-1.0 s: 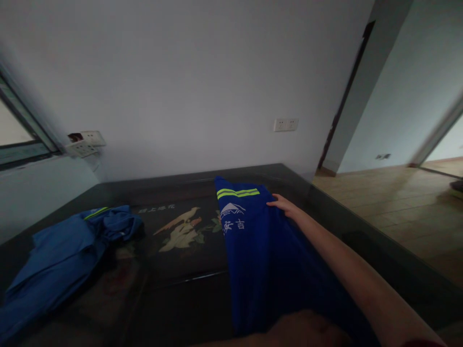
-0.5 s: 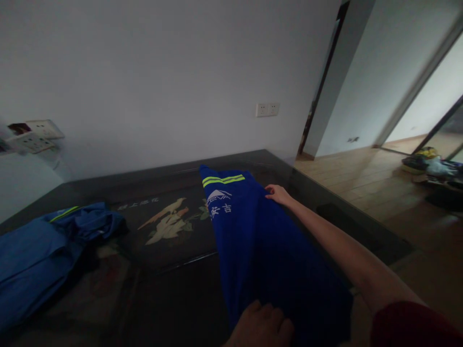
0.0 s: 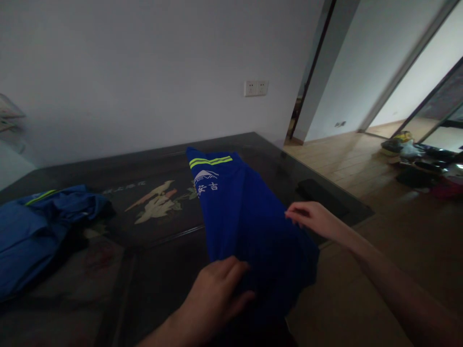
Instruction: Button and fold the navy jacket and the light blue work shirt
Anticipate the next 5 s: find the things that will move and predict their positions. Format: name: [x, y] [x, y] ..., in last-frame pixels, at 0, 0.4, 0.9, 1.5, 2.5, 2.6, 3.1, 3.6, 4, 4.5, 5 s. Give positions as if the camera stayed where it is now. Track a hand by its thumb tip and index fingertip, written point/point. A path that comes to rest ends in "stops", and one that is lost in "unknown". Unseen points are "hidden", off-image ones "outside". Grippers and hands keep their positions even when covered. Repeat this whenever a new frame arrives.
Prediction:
navy jacket with reflective stripe: [250, 227] [252, 233] [252, 234] [222, 230] [218, 233] [219, 232] [218, 234] [216, 236] [215, 237] [216, 238] [218, 246]
left hand: [248, 290]/[248, 272] [201, 214]/[198, 205] [202, 180]/[201, 188] [181, 174]/[177, 175] outside/[170, 336] outside/[169, 337] outside outside/[163, 322] outside/[130, 329] [156, 339]/[168, 330] outside
right hand: [283, 213]/[287, 221] [301, 269]/[308, 282] [300, 276]/[292, 277] [274, 235]/[270, 229] [277, 268]/[267, 253] [280, 272]/[270, 256] [279, 282]/[270, 268] [281, 284]/[274, 275] [282, 281]/[289, 281] [278, 284]/[291, 287] [280, 293]/[278, 285]

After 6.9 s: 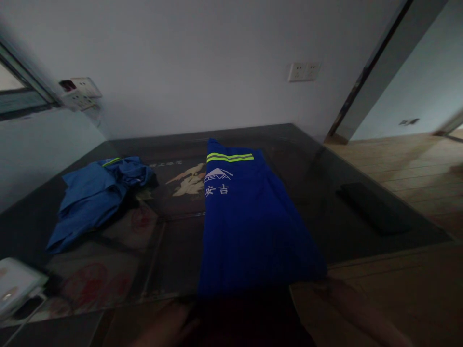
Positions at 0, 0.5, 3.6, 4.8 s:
left hand: [199, 318]/[206, 305] [222, 261]/[226, 235] unknown
right hand: [314, 285]/[313, 288] [278, 236]/[277, 220] [359, 233]/[350, 245] [208, 192]/[210, 177]

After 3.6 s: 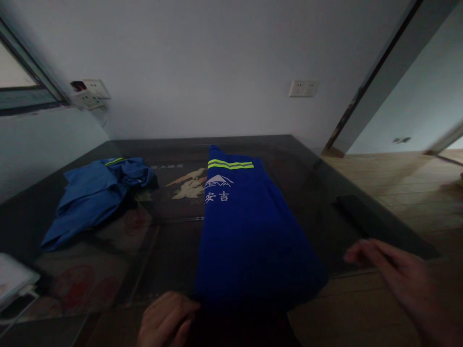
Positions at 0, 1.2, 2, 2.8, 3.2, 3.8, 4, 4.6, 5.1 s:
navy jacket with reflective stripe: hidden [249, 226] [252, 227] [250, 229] [251, 229] [245, 227] [244, 221] [241, 207] [239, 205]
right hand: [350, 244]/[342, 256] [208, 197]/[210, 182] [248, 184]/[252, 174] [248, 188]/[252, 178] [248, 189]/[253, 179] [239, 170]/[245, 164] stops

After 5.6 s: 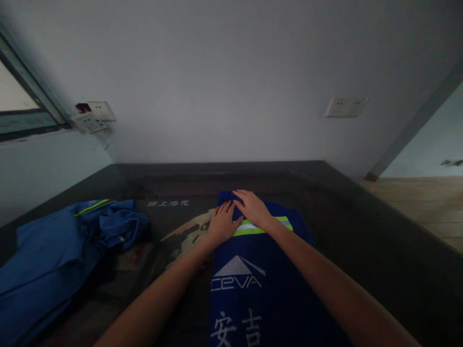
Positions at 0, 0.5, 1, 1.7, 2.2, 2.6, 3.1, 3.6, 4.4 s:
left hand: [240, 216]/[235, 204] [226, 195]/[220, 194] [233, 189]/[234, 179] [235, 182]/[238, 188] [231, 189]/[233, 188] [229, 183]/[230, 187] [232, 181]/[232, 184] [234, 187]/[236, 179] [244, 204]/[240, 192]
right hand: [238, 202]/[234, 194] [235, 203]/[231, 199] [239, 184]/[242, 185] [240, 194]/[243, 192] [238, 202]/[238, 198] [240, 194]/[239, 192] [239, 190]/[237, 189] [239, 185]/[240, 185] [249, 198]/[247, 194]

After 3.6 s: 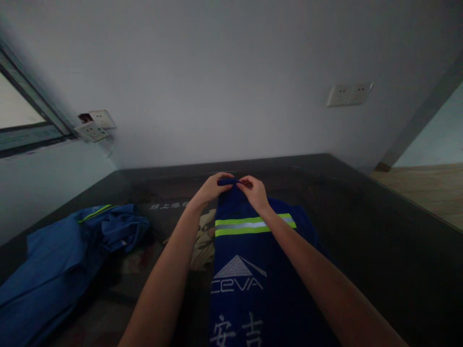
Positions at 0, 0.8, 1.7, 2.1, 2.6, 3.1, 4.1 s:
navy jacket with reflective stripe: [266, 285] [265, 285] [277, 305] [272, 308] outside outside outside
left hand: [232, 186]/[233, 177] [244, 203]/[240, 191] [244, 203]/[241, 192] [242, 202]/[238, 192] [236, 218]/[238, 204] outside/[260, 331] outside
right hand: [237, 183]/[238, 183] [250, 197]/[247, 192] [276, 217]/[285, 204] [280, 221]/[281, 207] [283, 221]/[282, 210] outside/[287, 295] outside/[313, 299]

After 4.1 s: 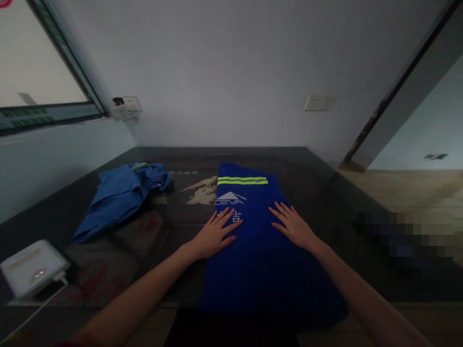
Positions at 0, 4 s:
navy jacket with reflective stripe: [257, 241] [256, 216]
left hand: [235, 238]/[243, 221] [227, 186]/[228, 190]
right hand: [271, 225]/[268, 209] [275, 192]/[277, 192]

